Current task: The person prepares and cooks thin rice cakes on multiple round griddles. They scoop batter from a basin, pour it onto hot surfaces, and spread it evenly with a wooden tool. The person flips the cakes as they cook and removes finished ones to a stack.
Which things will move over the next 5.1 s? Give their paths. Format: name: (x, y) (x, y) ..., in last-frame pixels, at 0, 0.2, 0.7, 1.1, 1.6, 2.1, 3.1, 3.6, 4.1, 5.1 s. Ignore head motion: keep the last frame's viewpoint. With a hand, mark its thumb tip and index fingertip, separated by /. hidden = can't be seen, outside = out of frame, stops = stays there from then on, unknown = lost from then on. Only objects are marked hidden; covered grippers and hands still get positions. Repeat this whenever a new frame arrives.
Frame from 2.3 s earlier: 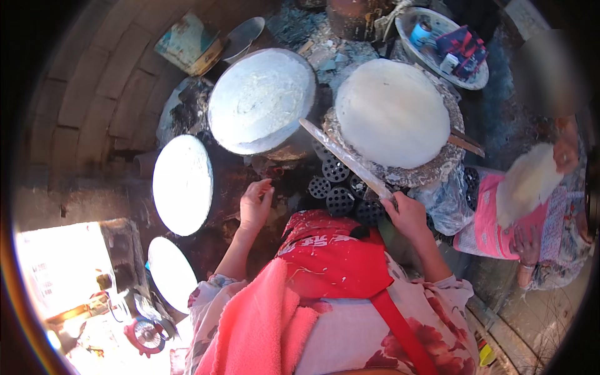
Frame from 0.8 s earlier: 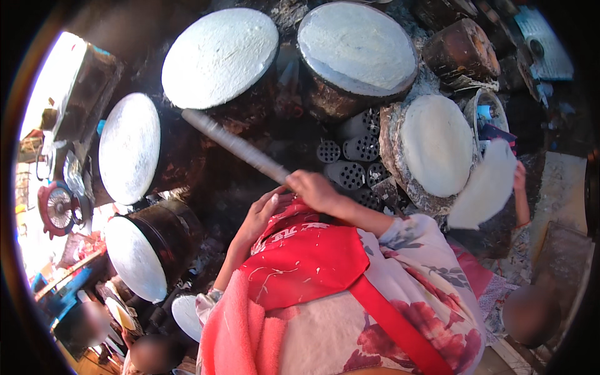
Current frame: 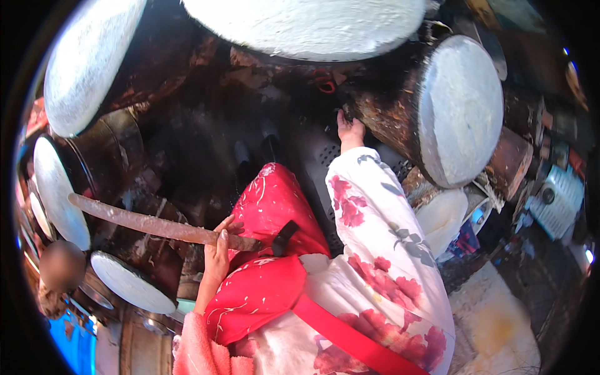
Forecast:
long wooden spreader stick: (161, 227) (167, 233) (164, 233) (155, 238) (80, 224) (40, 224) hidden hidden hidden hidden
left hand: (223, 233)/(231, 219) (223, 234)/(232, 222) (219, 234)/(229, 222) (210, 238)/(219, 224) (143, 237)/(137, 214) (82, 208)/(84, 187) (54, 169)/(63, 156) (38, 167)/(45, 148) unknown
right hand: (354, 116)/(348, 109) (358, 117)/(353, 110) (363, 117)/(356, 112) (342, 118)/(339, 119) (166, 260)/(158, 241) outside unknown

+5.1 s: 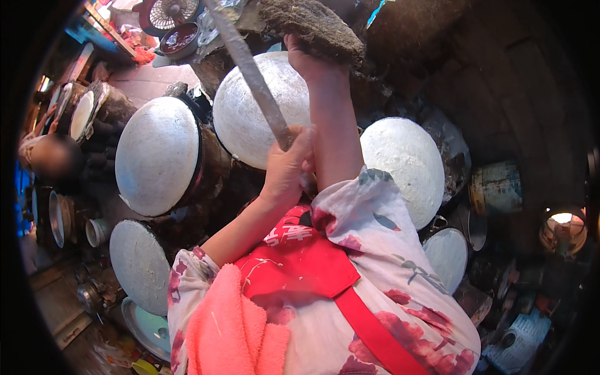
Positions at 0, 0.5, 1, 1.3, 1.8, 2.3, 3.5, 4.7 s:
long wooden spreader stick: (258, 86) (164, 131) (139, 158) (123, 181) (119, 236) (125, 230) (136, 243) (148, 326)
dark round wiping pad: (312, 28) (341, 97) (326, 120) (327, 94) (212, 85) (253, 159) (302, 107) (105, 216)
left hand: (302, 123)/(307, 141) (204, 153)/(217, 156) (186, 187)/(196, 188) (174, 203)/(183, 202) (167, 243)/(177, 241) (174, 244)/(182, 239) (171, 253)/(184, 246) (170, 316)/(175, 307)
right hand: (307, 16)/(295, 8) (348, 101)/(350, 96) (319, 127)/(349, 108) (323, 94)/(346, 80) (223, 93)/(220, 78) (266, 168)/(246, 159) (320, 104)/(323, 87) (136, 186)/(127, 189)

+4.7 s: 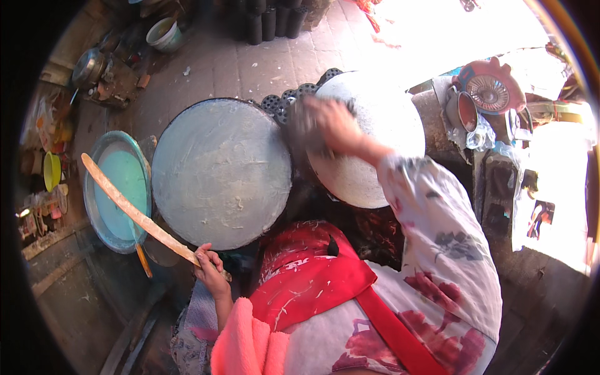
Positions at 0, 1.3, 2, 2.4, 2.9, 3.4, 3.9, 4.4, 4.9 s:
long wooden spreader stick: (148, 225) (183, 148) (208, 127) (405, 169) (467, 256) (441, 258) (257, 237) (224, 202) (196, 218)
dark round wiping pad: (317, 124) (377, 198) (312, 138) (380, 271) (426, 334) hidden hidden hidden hidden
left hand: (197, 251)/(210, 246) (220, 203)/(233, 203) (233, 190)/(242, 191) (366, 223)/(363, 225) (425, 283)/(413, 279) (402, 288)/(395, 284) (313, 285)/(317, 256) (187, 260)/(181, 239) (143, 262)/(136, 262)
right hand: (328, 123)/(315, 106) (369, 204)/(392, 194) (303, 146)/(306, 134) (387, 271)/(388, 263) (430, 337)/(426, 336) (450, 321)/(449, 316) (301, 300)/(307, 287) (241, 258)/(237, 254) (239, 255)/(236, 250)

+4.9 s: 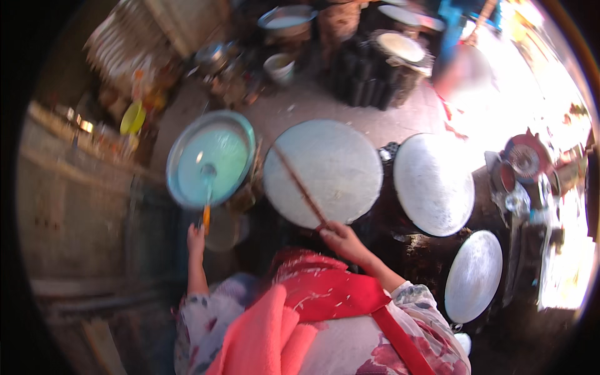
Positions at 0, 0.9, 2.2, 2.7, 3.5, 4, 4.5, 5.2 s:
long wooden spreader stick: (302, 189) (264, 170) (265, 153) (284, 151) (296, 155) (319, 163) (427, 198) (457, 228)
metal ladle with orange handle: (208, 195) (219, 184) (155, 131) (175, 146) (174, 127) (207, 122) (380, 146) (451, 204)
left hand: (203, 225)/(194, 223) (221, 204)/(220, 208) (148, 158)/(156, 161) (174, 157)/(179, 162) (171, 141)/(178, 144) (205, 133)/(209, 142) (366, 158)/(372, 166) (437, 219)/(437, 207)
right hand: (324, 232)/(320, 230) (284, 210)/(285, 218) (281, 188)/(278, 199) (293, 185)/(287, 196) (301, 190)/(294, 199) (320, 202)/(312, 210) (408, 230)/(403, 231) (431, 252)/(429, 253)

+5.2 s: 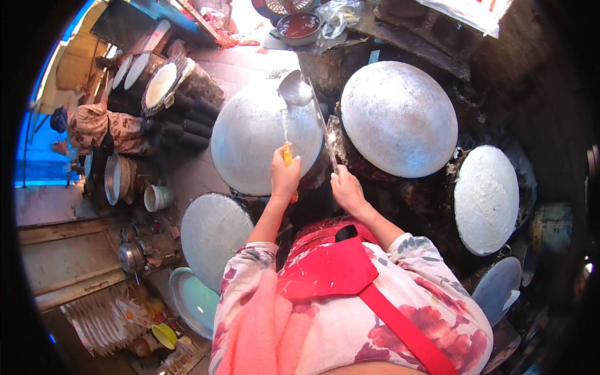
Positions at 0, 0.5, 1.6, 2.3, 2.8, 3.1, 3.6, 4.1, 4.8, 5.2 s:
long wooden spreader stick: (323, 127) (302, 133) (278, 124) (271, 118) (270, 99) (266, 100) (254, 109) (248, 141) (270, 122) (288, 137)
metal ladle with orange handle: (286, 131) (257, 129) (223, 153) (218, 178) (214, 189) (214, 202) (214, 209) (219, 219) (226, 234) (234, 234)
left hand: (296, 156)/(285, 149) (271, 155)/(258, 146) (241, 176)/(228, 172) (234, 198)/(224, 196) (232, 210)/(225, 208) (232, 220)/(227, 220) (232, 226)/(230, 226) (236, 235)/(236, 235) (246, 250)/(245, 249) (254, 256)/(251, 254)
right hand: (333, 173)/(337, 172) (316, 166)/(317, 163) (304, 145)/(305, 144) (303, 133)/(303, 133) (302, 120)/(302, 121) (301, 116)/(301, 115) (292, 121)/(292, 120) (291, 141)/(293, 140) (313, 124)/(311, 124) (337, 134)/(333, 135)

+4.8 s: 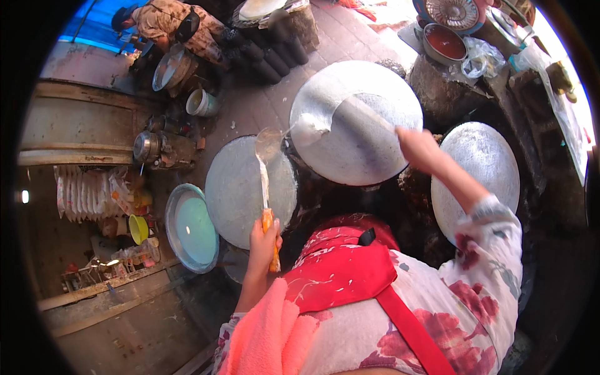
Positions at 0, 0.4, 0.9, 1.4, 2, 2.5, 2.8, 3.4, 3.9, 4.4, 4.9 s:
long wooden spreader stick: (367, 112) (377, 137) (361, 180) (316, 179) (343, 185) (368, 186) (390, 183) (395, 169) (397, 120) (390, 155) (386, 157)
metal ladle with orange handle: (265, 193) (273, 198) (279, 205) (265, 189) (251, 202) (260, 200) (271, 194) (283, 198) stops
left hand: (277, 220)/(276, 218) (282, 230)/(278, 225) (280, 240)/(271, 223) (270, 228)/(271, 217) (254, 228)/(260, 225) (261, 224)/(267, 221) (268, 220)/(275, 218) (276, 223)/(283, 223) (273, 221)/(281, 220) stops
right hand: (406, 141)/(404, 139) (421, 166)/(417, 163) (389, 214)/(396, 212) (327, 217)/(330, 218) (347, 224)/(348, 226) (367, 232)/(365, 233) (388, 227)/(383, 231) (404, 214)/(403, 216) (398, 143)/(396, 144) (392, 187)/(392, 187) (385, 191)/(386, 191)

